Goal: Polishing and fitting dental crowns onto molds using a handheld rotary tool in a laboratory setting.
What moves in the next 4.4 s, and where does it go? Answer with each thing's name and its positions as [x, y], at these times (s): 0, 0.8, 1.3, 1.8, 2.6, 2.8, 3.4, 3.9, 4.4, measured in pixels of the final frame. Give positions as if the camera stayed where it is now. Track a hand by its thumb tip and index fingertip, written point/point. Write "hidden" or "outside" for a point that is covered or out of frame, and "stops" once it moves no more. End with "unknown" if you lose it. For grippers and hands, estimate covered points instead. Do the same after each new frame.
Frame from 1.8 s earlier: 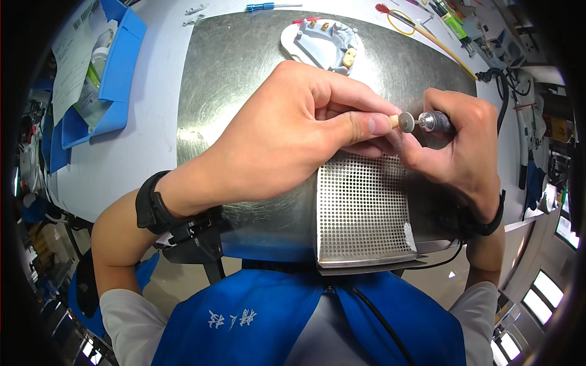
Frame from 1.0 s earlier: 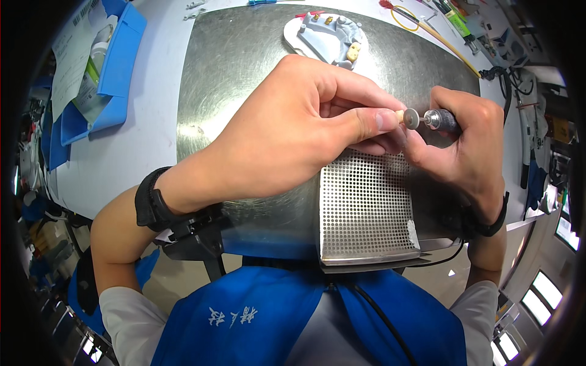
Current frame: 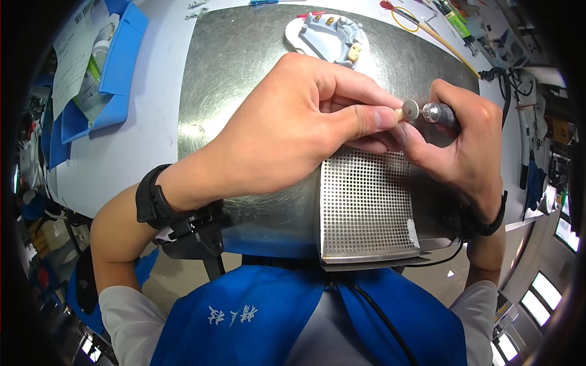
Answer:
handheld rotary tool: [440, 113] [441, 64] [442, 62] [449, 65] stops
gray dental mold on white base: [328, 38] [328, 38] [328, 38] [336, 49] [359, 63] [360, 68] [371, 83] [377, 105] [380, 101]
ivory dental crown: [398, 114] [335, 5] [334, 21] [338, 23] [346, 40] [350, 45] [362, 50] hidden hidden
left hand: [388, 113]/[403, 111] [321, 16]/[322, 4] [322, 27]/[332, 14] [325, 29]/[328, 14] [307, 73]/[360, 23] [322, 80]/[349, 28] [342, 94]/[358, 35] [352, 92]/[356, 43] [360, 96]/[356, 42]
right hand: [397, 131]/[439, 125] [428, 65]/[436, 50] [432, 63]/[437, 46] [411, 68]/[416, 21] [377, 64]/[347, 56] [398, 68]/[343, 42] [417, 100]/[346, 16] [378, 109]/[361, 13] [398, 87]/[370, 16]

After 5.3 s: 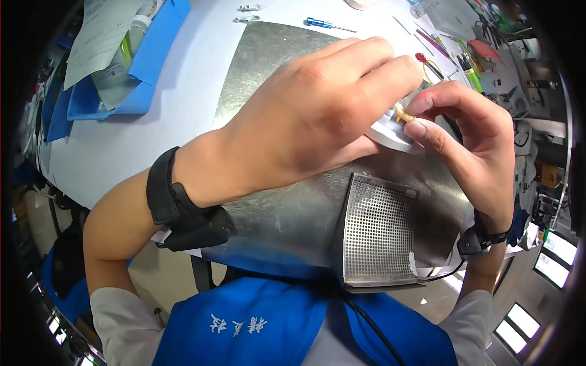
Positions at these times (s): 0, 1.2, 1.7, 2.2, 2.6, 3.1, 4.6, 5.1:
gray dental mold on white base: [396, 128] [407, 144] [379, 118] [379, 112] [385, 121] [374, 133] stops
ivory dental crown: [404, 114] hidden [393, 137] [386, 132] [437, 125] [408, 87] [404, 134] [388, 130]
red articulating paper: [355, 51] [355, 51] [355, 51] [355, 51] [355, 51] [346, 57] [383, 133] [381, 132]
left hand: [386, 131]/[400, 90] [394, 137]/[401, 96] [363, 146]/[388, 82] [364, 146]/[387, 83] [371, 151]/[391, 87] [339, 64]/[341, 46] [387, 114]/[368, 129] [383, 114]/[361, 128]
right hand: [413, 133]/[413, 110] [429, 127]/[426, 110] [407, 147]/[403, 124] [397, 143]/[398, 126] [427, 128]/[430, 107] [418, 100]/[411, 89] [409, 146]/[409, 125] [389, 143]/[393, 123]

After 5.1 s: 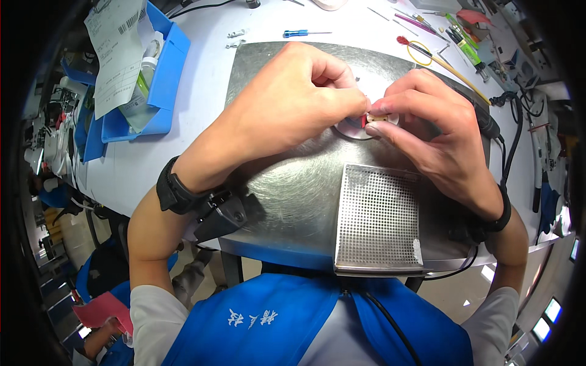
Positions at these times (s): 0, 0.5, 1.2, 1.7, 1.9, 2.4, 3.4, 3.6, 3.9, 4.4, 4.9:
gray dental mold on white base: [355, 126] [355, 126] [371, 108] [379, 85] [381, 85] [385, 83] hidden hidden hidden hidden hidden
left hand: [363, 102]/[348, 120] [365, 105]/[353, 117] [369, 145]/[365, 79] [401, 124]/[370, 83] [402, 126]/[366, 86] [407, 128]/[369, 94] [400, 87]/[388, 68] [408, 92]/[405, 58] [397, 91]/[394, 52] [406, 111]/[408, 66] [412, 102]/[407, 76]
right hand: [381, 130]/[378, 109] [385, 127]/[382, 108] [397, 113]/[393, 107] [427, 111]/[410, 71] [427, 103]/[413, 63] [422, 103]/[422, 63] [421, 96]/[421, 68] [423, 94]/[420, 62] [428, 98]/[426, 66] [428, 94]/[421, 68] [418, 91]/[415, 60]

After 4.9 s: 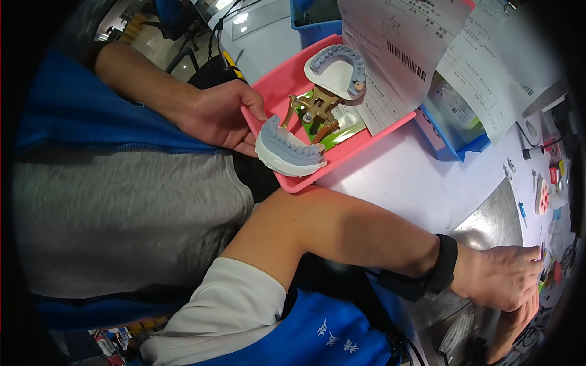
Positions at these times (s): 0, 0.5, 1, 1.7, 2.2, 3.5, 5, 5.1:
gray dental mold on white base: hidden [523, 282] [523, 273] [520, 275] [520, 272] [504, 239] [500, 251] [501, 250]
left hand: [512, 298]/[521, 285] [509, 302]/[533, 242] [511, 294]/[527, 243] [507, 297]/[528, 244] [505, 285]/[530, 239] [503, 245]/[513, 225] [488, 265]/[516, 236] [487, 264]/[516, 236]

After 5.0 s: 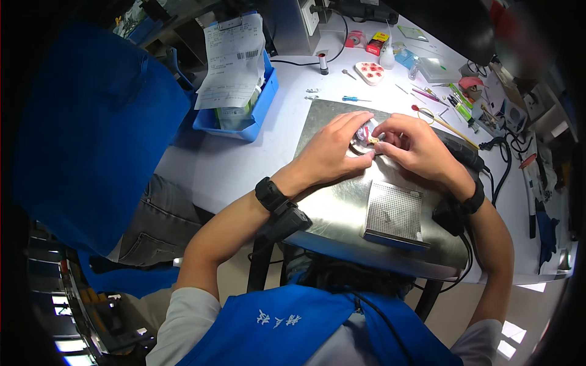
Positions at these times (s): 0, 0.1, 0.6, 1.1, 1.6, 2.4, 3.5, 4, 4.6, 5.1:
handheld rotary tool: [456, 150] [456, 150] [456, 150] [456, 150] [456, 150] [456, 150] [456, 150] [456, 150] [446, 146] [436, 143]
gray dental mold on white base: [365, 138] [365, 136] [367, 139] [368, 136] [368, 136] [368, 136] [363, 134] [361, 138] [368, 122] [368, 122]
ivory dental crown: [374, 140] [371, 140] hidden hidden hidden hidden hidden hidden [402, 106] [405, 157]
left hand: [372, 156]/[369, 117] [371, 156]/[370, 116] [375, 161]/[372, 119] [370, 142]/[366, 129] [367, 135]/[362, 137] [368, 131]/[361, 135] [369, 165]/[370, 107] [362, 159]/[362, 109] [394, 114]/[398, 99] [399, 154]/[406, 154]
right hand: [380, 148]/[380, 140] [379, 148]/[379, 141] [378, 152]/[383, 148] [380, 152]/[381, 144] [375, 148]/[380, 144] [378, 146]/[381, 141] [374, 149]/[381, 146] [376, 134]/[375, 130] [407, 111]/[392, 112] [424, 149]/[431, 137]

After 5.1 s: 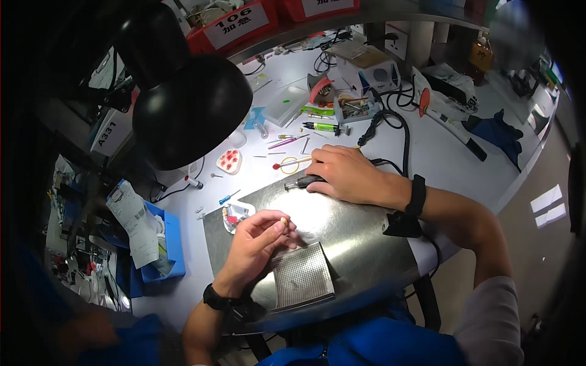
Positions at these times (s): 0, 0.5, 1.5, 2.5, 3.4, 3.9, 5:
handheld rotary tool: [311, 181] [312, 190] [326, 207] [338, 195] [344, 192] stops
ivory dental crown: [285, 221] [289, 233] [286, 232] [307, 217] stops
left hand: [276, 224]/[286, 216] [283, 235]/[288, 231] [280, 236]/[288, 230] [301, 222]/[307, 214] [303, 223]/[311, 214] [304, 221]/[311, 212] [302, 218]/[310, 211]
right hand: [308, 192]/[309, 175] [315, 207]/[315, 189] [319, 233]/[338, 202] [321, 215]/[345, 194] [333, 210]/[344, 190] stops

